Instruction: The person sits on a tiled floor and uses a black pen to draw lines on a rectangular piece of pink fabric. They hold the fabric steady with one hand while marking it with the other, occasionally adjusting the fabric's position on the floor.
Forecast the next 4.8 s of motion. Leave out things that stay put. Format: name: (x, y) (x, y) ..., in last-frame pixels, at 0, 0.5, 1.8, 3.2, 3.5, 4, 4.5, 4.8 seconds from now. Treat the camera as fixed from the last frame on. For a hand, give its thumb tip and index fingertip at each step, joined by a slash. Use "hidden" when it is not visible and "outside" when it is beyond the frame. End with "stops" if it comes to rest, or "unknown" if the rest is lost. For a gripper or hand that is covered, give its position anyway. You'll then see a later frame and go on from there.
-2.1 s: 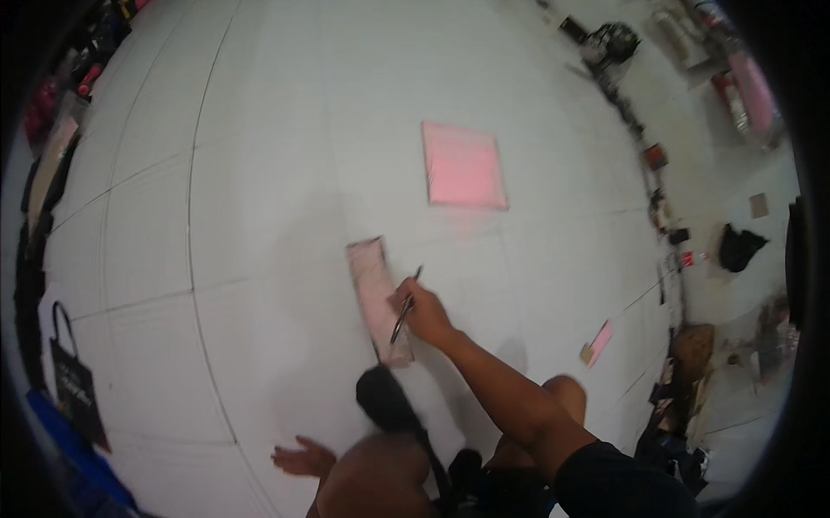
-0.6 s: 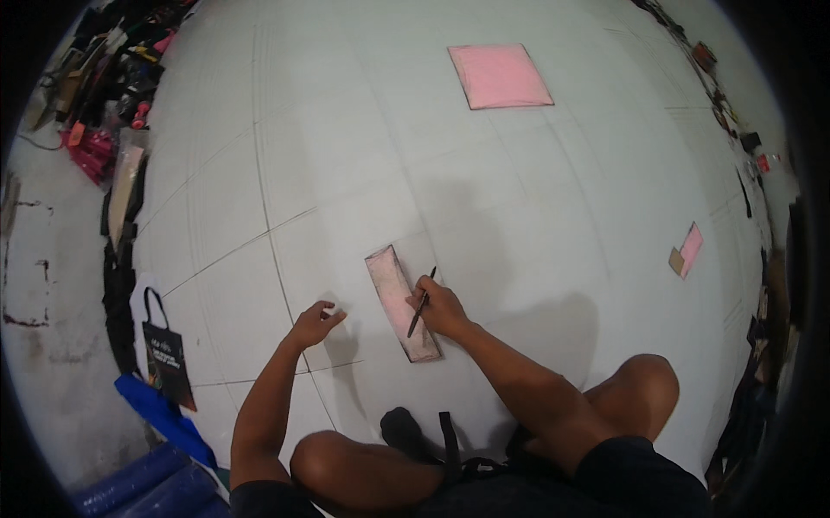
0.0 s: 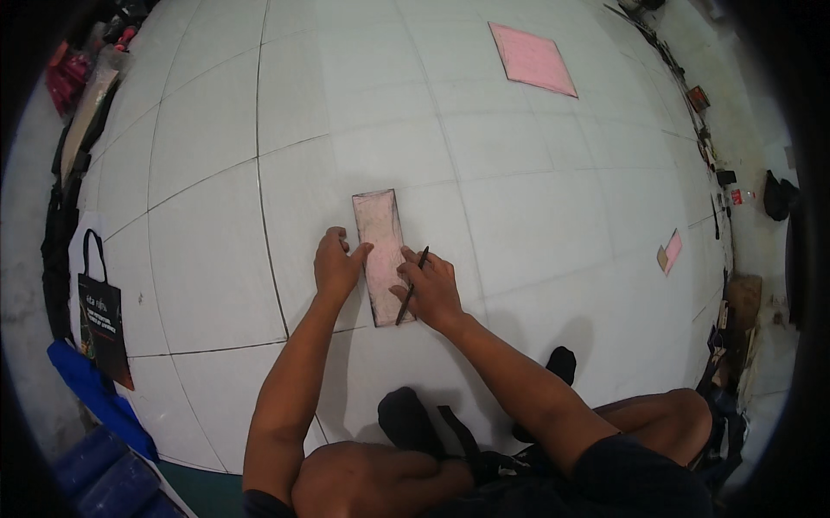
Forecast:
black pen: (412, 285) (407, 292) (407, 291) (419, 325) (403, 330) (429, 322) (449, 260) (416, 195)
left hand: (369, 248)/(342, 235) (362, 249)/(345, 237) (369, 255)/(358, 228) (372, 309)/(376, 234) stops
right hand: (395, 289)/(403, 272) (391, 294)/(396, 278) (391, 293)/(398, 276) (397, 329)/(394, 319) (387, 337)/(384, 328) (410, 329)/(410, 321) (427, 260)/(427, 256) (399, 199)/(400, 190)

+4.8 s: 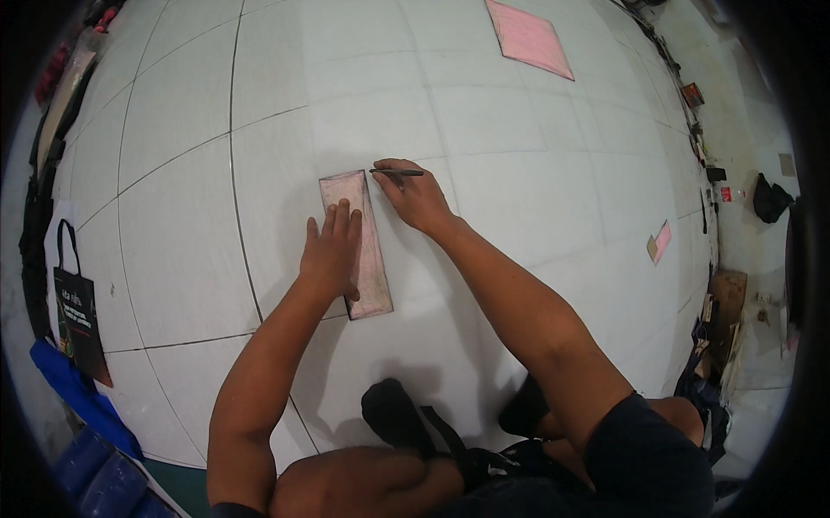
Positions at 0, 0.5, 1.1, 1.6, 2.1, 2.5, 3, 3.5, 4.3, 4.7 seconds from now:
long pink rectangular piece: (357, 245) (354, 245) (353, 243) (401, 239) stops
black pen: (398, 172) (379, 215) (451, 281) (438, 305) (431, 299) (433, 299) (432, 298) (434, 299) (426, 174) (442, 282)
left hand: (351, 298)/(353, 211) (348, 298)/(351, 211) (347, 298)/(347, 213) (402, 286)/(394, 208) (383, 261)/(367, 190) (383, 258)/(366, 187) (381, 268)/(367, 186) (382, 274)/(377, 193) stops
right hand: (379, 176)/(380, 166) (379, 215)/(372, 201) (430, 279)/(425, 265) (422, 305)/(424, 285) (417, 300)/(416, 279) (419, 298)/(417, 279) (419, 298)/(417, 278) (424, 293)/(421, 271) (416, 173)/(413, 161) (438, 273)/(431, 260)

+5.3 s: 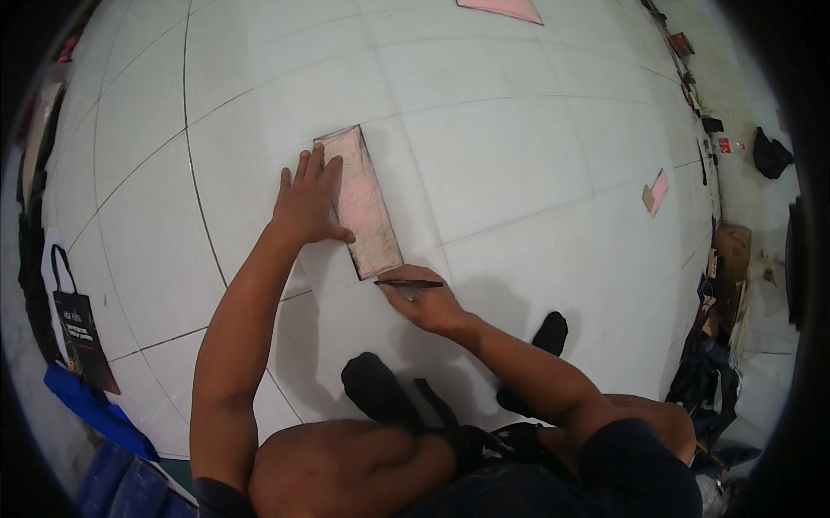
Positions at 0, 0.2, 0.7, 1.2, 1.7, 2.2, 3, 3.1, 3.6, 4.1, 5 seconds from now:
long pink rectangular piece: (359, 202) (360, 203) (356, 203) (402, 191) (399, 190) (401, 188) (398, 191) (399, 191) (400, 191) (402, 190) hidden
black pen: (410, 284) (396, 282) (458, 260) (447, 265) (443, 264) (444, 263) (464, 218) (462, 179) (435, 125) (462, 256) (443, 269)
left hand: (345, 242)/(334, 159) (344, 242)/(333, 158) (343, 242)/(332, 160) (398, 230)/(374, 154) (396, 228)/(371, 151) (393, 228)/(372, 148) (389, 232)/(379, 152) unknown
right hand: (388, 288)/(385, 279) (372, 288)/(372, 279) (431, 264)/(429, 257) (431, 260)/(433, 240) (429, 259)/(431, 237) (430, 258)/(433, 237) (445, 211)/(447, 188) (444, 167)/(445, 147) (414, 122)/(414, 115) (450, 245)/(445, 233) (418, 270)/(419, 265)

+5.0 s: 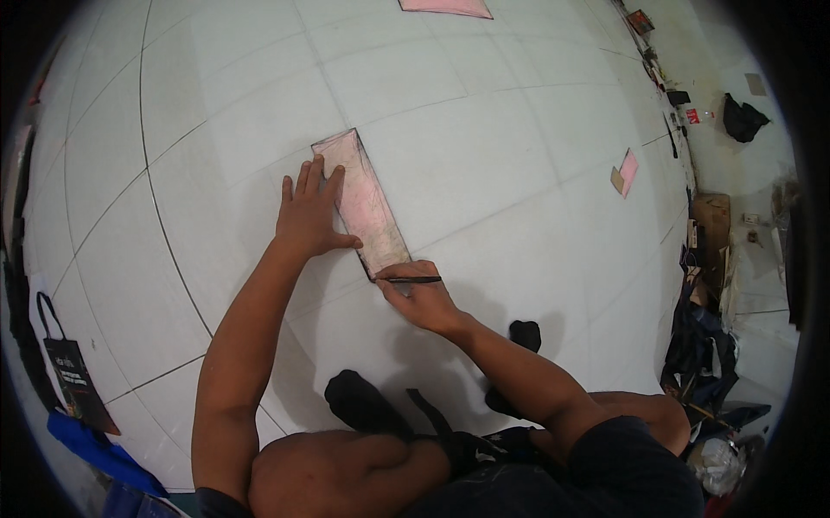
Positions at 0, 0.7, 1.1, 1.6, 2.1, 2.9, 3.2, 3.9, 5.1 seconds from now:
long pink rectangular piece: hidden (369, 205) (353, 205) (385, 210) (383, 195) stops
black pen: (410, 280) (493, 194) (572, 187) (444, 255) (441, 243) (445, 238) (447, 240) (448, 169) (457, 258)
right hand: (385, 283)/(385, 278) (457, 193)/(454, 182) (549, 178)/(548, 171) (428, 258)/(423, 237) (425, 246)/(420, 222) (428, 240)/(424, 219) (428, 243)/(425, 221) (432, 163)/(427, 141) (450, 251)/(446, 242)

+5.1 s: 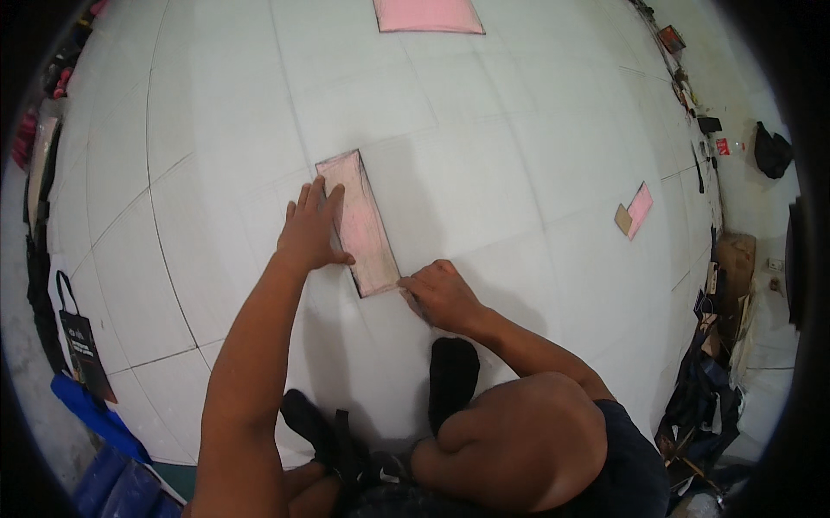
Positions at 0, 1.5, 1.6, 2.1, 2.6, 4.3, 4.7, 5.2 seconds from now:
long pink rectangular piece: (359, 223) (382, 224) (394, 219) (403, 211) stops
black pen: (415, 300) (440, 298) (441, 296) (446, 287) (446, 285) (469, 276) (475, 210) (419, 150)
left hand: (348, 265)/(338, 186) (374, 263)/(358, 191) (390, 260)/(372, 186) (394, 244)/(375, 174) (394, 245)/(373, 171) (383, 251)/(367, 172) stops
right hand: (409, 293)/(405, 283) (429, 294)/(426, 278) (429, 294)/(427, 276) (433, 279)/(432, 260) (433, 278)/(432, 259) (444, 277)/(443, 274) (450, 209)/(449, 201) (408, 148)/(407, 137)

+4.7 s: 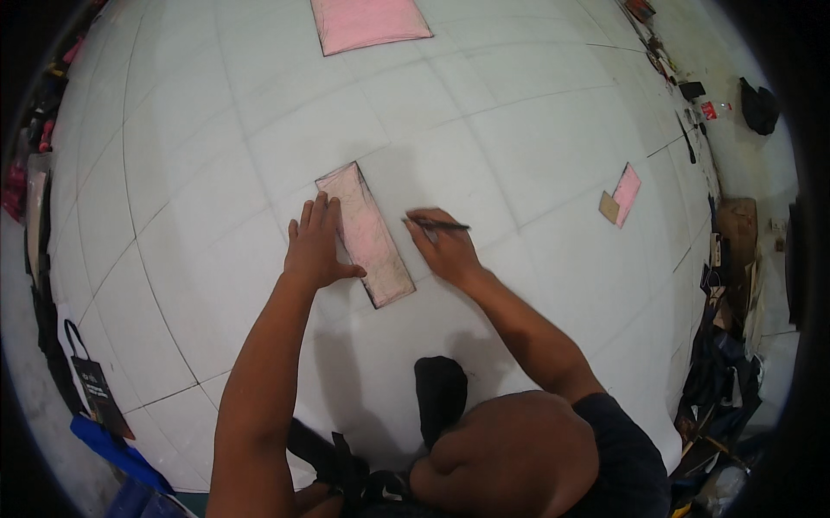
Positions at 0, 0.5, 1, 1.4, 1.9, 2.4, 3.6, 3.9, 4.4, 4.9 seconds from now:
long pink rectangular piece: (366, 236) (366, 235) (364, 235) (363, 242) (426, 254) (444, 243) (398, 218) stops
black pen: (438, 224) (374, 172) (428, 309) (431, 319) (444, 320) (477, 297) (441, 275) stops
left hand: (357, 277)/(332, 200) (356, 278)/(331, 202) (357, 276)/(331, 198) (362, 283)/(337, 217) (414, 283)/(396, 242) (400, 278)/(380, 237) (387, 235)/(360, 184) (387, 234)/(359, 183) (393, 248)/(359, 180) (389, 251)/(366, 177)
right hand: (411, 228)/(411, 219) (362, 171)/(360, 160) (419, 298)/(414, 288) (414, 310)/(408, 300) (431, 325)/(433, 302) (455, 300)/(463, 277) (428, 274)/(422, 255) (427, 273)/(422, 254) (425, 270)/(429, 248) (425, 273)/(427, 249)

